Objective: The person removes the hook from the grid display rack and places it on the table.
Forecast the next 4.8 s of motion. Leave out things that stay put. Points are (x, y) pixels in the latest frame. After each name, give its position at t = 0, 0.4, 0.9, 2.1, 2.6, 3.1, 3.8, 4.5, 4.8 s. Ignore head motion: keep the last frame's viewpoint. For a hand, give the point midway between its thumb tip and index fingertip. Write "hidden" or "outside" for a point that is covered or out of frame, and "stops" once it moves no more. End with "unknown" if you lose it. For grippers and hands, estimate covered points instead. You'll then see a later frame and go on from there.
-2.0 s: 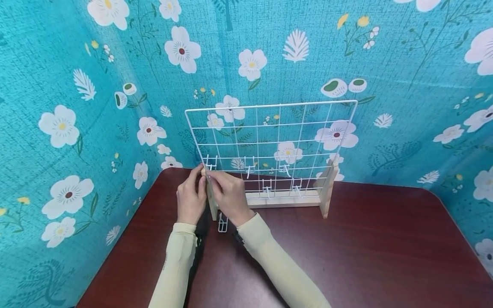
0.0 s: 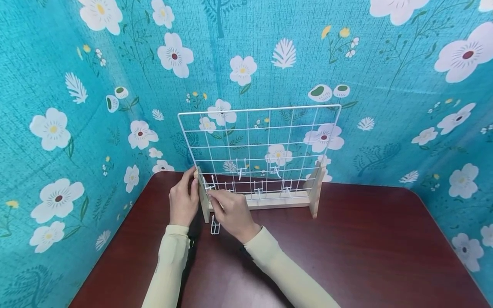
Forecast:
white wire hook: (210, 186) (212, 191) (214, 194) (223, 200) (227, 201) (230, 202) (232, 205) (231, 208) (232, 209)
right hand: (212, 195) (212, 199) (216, 201) (225, 209) (230, 209) (234, 208) stops

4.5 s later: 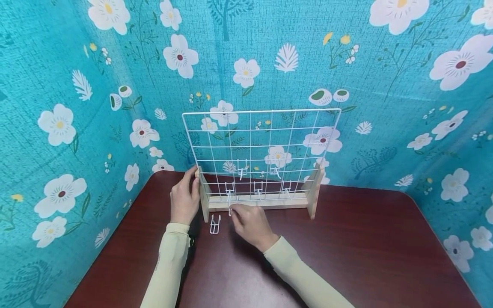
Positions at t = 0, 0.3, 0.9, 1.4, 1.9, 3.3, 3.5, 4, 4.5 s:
white wire hook: (232, 207) (232, 209) (231, 211) (231, 214) (231, 216) (230, 222) stops

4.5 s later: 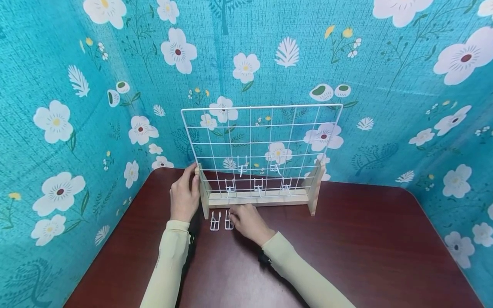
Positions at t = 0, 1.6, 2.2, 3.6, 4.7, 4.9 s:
right hand: (234, 218) (235, 204) (241, 197) (259, 180) (270, 174) (272, 173)

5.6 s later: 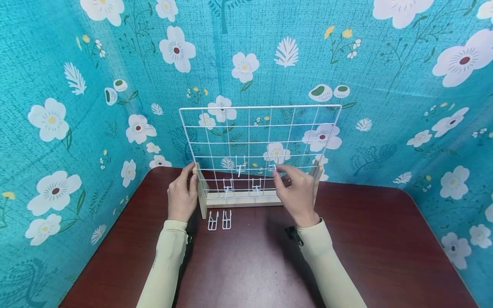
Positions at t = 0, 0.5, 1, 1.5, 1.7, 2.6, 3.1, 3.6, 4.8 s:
white wire hook: (273, 165) (273, 165) (272, 166) (272, 166) (272, 166) (273, 165) (266, 168) (252, 179) (249, 191)
right hand: (279, 169) (279, 171) (280, 171) (280, 171) (281, 170) (282, 170) (279, 171) (265, 181) (257, 190)

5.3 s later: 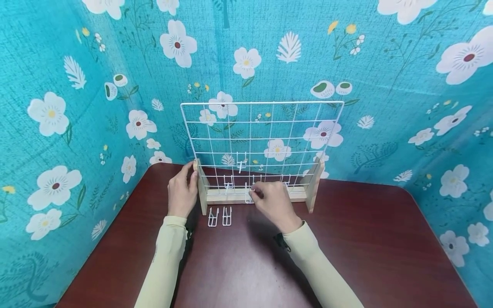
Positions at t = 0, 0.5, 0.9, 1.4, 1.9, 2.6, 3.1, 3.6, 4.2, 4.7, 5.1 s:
white wire hook: (250, 195) (248, 198) (247, 199) (246, 201) (244, 203) (242, 207) (242, 208) (241, 210) (240, 213) stops
right hand: (255, 191) (254, 194) (253, 196) (251, 197) (249, 200) (246, 202) (246, 204) (245, 206) (243, 209) stops

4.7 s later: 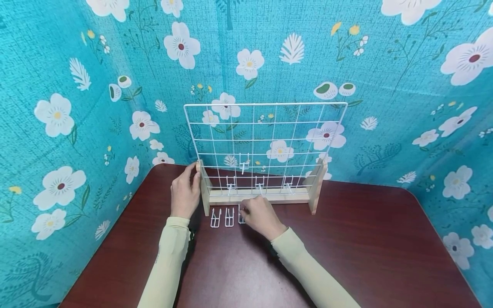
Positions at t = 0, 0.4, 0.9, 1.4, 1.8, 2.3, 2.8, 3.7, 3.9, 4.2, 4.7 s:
right hand: (245, 211) (245, 211) (245, 212) (246, 210) (245, 210) (246, 207) (245, 201) (249, 189) (249, 189) (248, 188) (250, 184)

